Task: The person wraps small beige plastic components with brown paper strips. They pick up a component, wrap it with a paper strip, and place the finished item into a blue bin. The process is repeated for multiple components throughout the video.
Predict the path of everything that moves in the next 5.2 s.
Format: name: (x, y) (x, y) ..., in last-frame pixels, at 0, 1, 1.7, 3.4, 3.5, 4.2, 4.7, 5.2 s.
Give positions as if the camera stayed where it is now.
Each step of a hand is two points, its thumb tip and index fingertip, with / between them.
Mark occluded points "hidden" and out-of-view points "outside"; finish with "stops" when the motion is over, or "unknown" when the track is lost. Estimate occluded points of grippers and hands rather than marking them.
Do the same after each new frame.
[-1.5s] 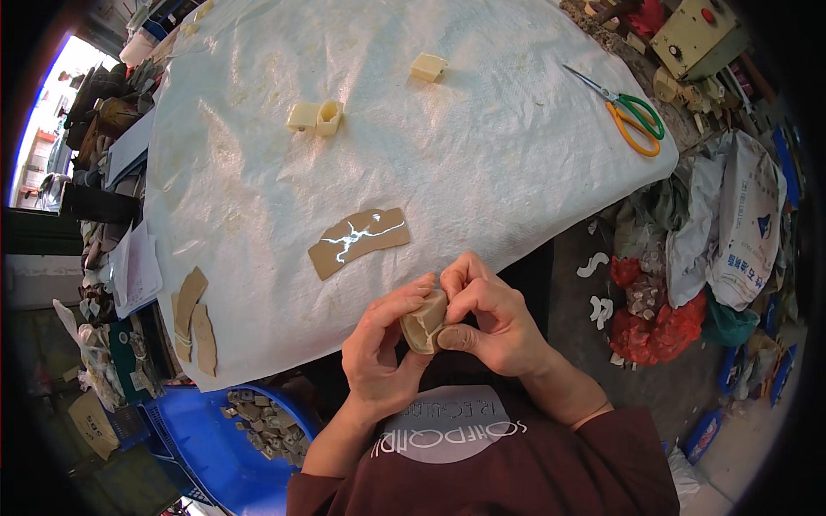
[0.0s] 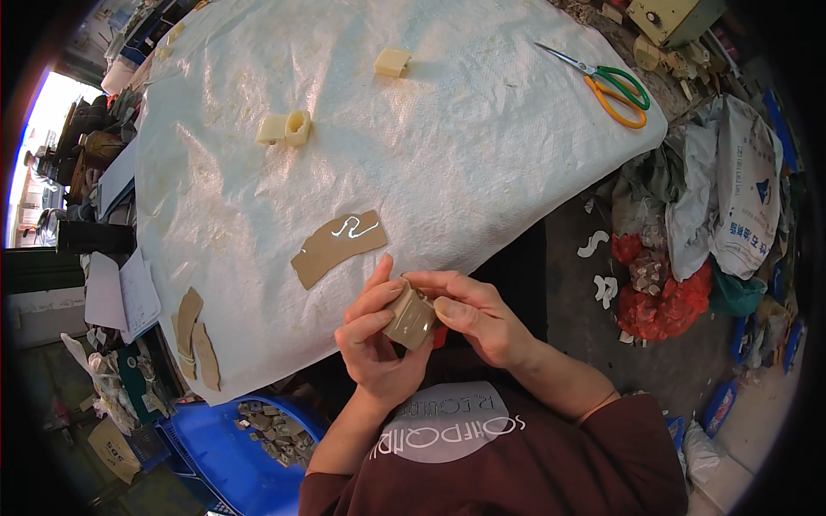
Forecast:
small component wrapped in brown paper: (409, 319) (415, 311) (409, 306) (420, 328) (420, 328) (419, 323) (409, 325) (416, 335)
left hand: (439, 317)/(388, 316) (437, 305)/(400, 314) (435, 307)/(390, 308) (415, 355)/(418, 278) (416, 360)/(419, 277) (422, 342)/(426, 278) (394, 334)/(425, 290) (394, 320)/(422, 280)
right hand: (438, 306)/(409, 278) (425, 320)/(409, 281) (411, 344)/(406, 271) (439, 327)/(414, 279) (435, 334)/(410, 286) (430, 318)/(409, 302) (423, 335)/(408, 309) (416, 355)/(404, 306)

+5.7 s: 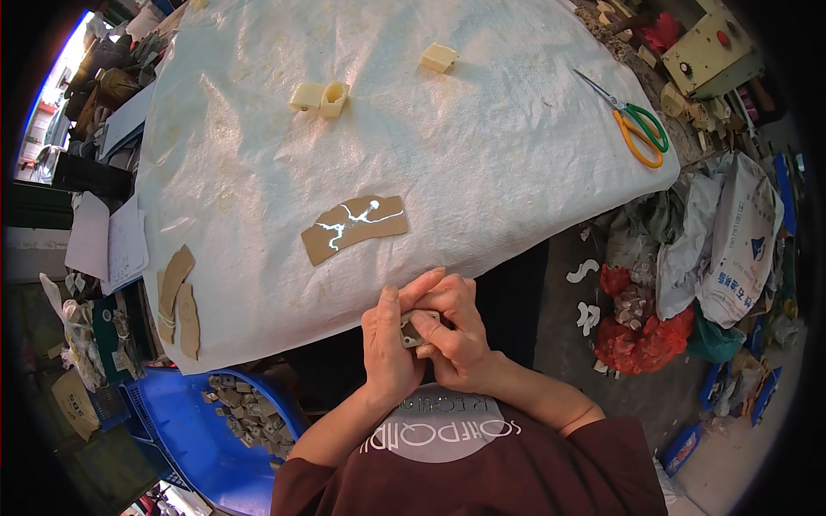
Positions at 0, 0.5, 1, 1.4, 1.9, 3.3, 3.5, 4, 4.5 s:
small component wrapped in brown paper: (416, 329) (415, 329) (412, 328) (414, 332) (415, 324) (425, 283) (429, 298) (424, 308) (435, 329)
left hand: (380, 289)/(436, 275) (359, 288)/(425, 260) (354, 296)/(415, 257) (362, 291)/(423, 258) (364, 283)/(418, 252) (426, 306)/(414, 246) (425, 309)/(427, 255) (401, 310)/(429, 279) (435, 340)/(444, 306)
right hand: (410, 348)/(414, 323) (415, 356)/(415, 311) (420, 364)/(416, 306) (440, 339)/(416, 315) (418, 341)/(404, 307) (446, 305)/(437, 265) (448, 307)/(440, 275) (441, 314)/(434, 290) (457, 300)/(442, 282)

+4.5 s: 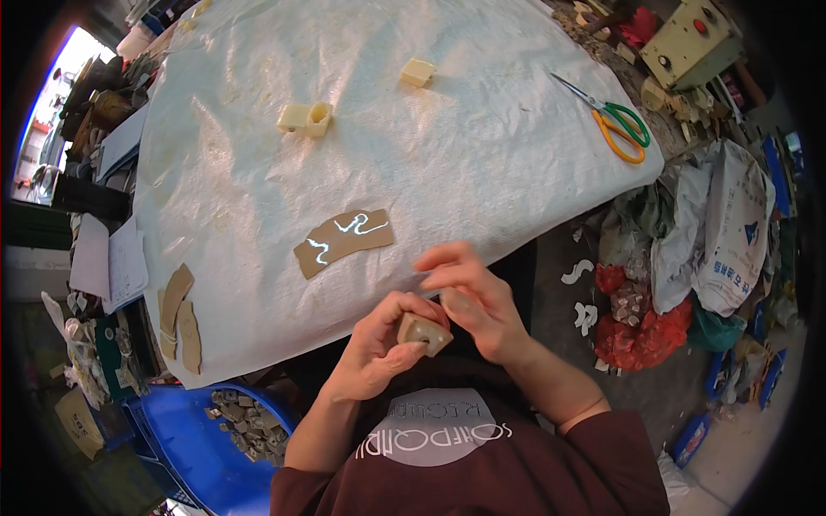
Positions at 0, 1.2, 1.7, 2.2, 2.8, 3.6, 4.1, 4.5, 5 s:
small component wrapped in brown paper: (422, 334) (426, 320) (421, 317) (407, 294) (406, 305) (406, 313) (406, 314) (401, 310) (405, 318)
left hand: (422, 345)/(430, 312) (405, 308)/(431, 295) (394, 296)/(423, 282) (365, 280)/(408, 270) (380, 322)/(411, 270) (381, 312)/(407, 285) (372, 300)/(408, 286) (364, 297)/(405, 288) (390, 307)/(409, 295)
right hand: (441, 305)/(427, 289) (444, 302)/(401, 300) (454, 300)/(399, 290) (416, 329)/(418, 271) (423, 353)/(415, 283) (418, 329)/(404, 293) (412, 337)/(406, 300) (432, 318)/(414, 298) (413, 306)/(415, 305)

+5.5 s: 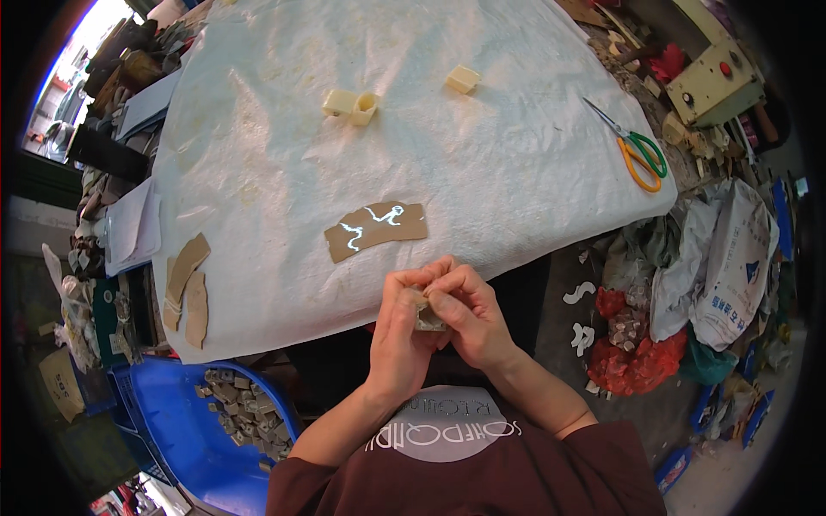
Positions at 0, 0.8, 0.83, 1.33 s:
left hand: (396, 288)/(425, 277) (254, 426)/(237, 416) (254, 426)/(236, 415) (345, 295)/(346, 270)
right hand: (444, 297)/(430, 297) (380, 248)/(374, 230) (380, 247)/(374, 231) (382, 226)/(379, 222)

